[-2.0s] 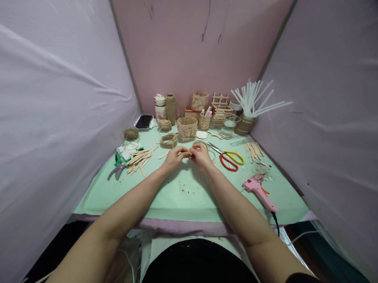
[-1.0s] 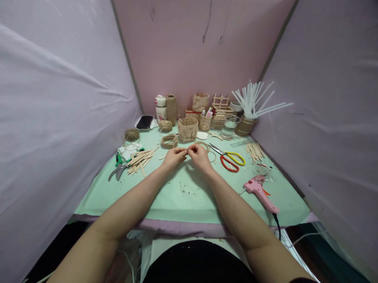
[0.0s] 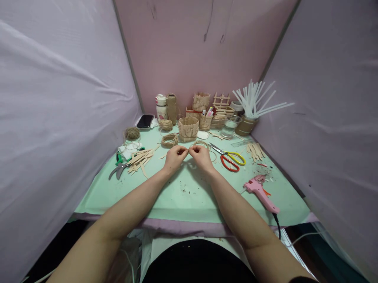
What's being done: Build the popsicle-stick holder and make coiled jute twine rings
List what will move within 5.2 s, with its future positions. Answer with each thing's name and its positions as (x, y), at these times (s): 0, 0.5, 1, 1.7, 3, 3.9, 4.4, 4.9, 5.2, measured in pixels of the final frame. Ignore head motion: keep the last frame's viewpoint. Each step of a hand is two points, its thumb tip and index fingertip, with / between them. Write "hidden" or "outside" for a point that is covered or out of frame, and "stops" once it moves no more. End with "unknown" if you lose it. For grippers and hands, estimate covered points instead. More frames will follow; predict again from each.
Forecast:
left hand: (188, 150)/(188, 152) (186, 151)/(187, 152) (188, 152)/(187, 153) (187, 150)/(187, 151) (185, 149)/(184, 151) (188, 153)/(187, 151) (191, 156)/(190, 153) (192, 153)/(191, 154) (192, 157)/(192, 152)

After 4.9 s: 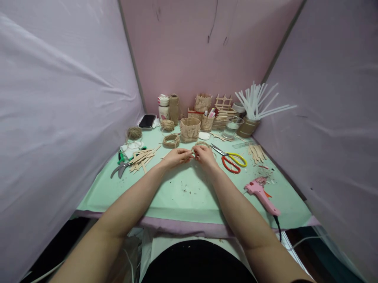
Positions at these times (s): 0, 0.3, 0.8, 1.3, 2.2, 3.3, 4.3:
left hand: (194, 154)/(193, 154) (194, 157)/(193, 152) (193, 160)/(194, 152) (195, 156)/(195, 152) (189, 150)/(187, 149) stops

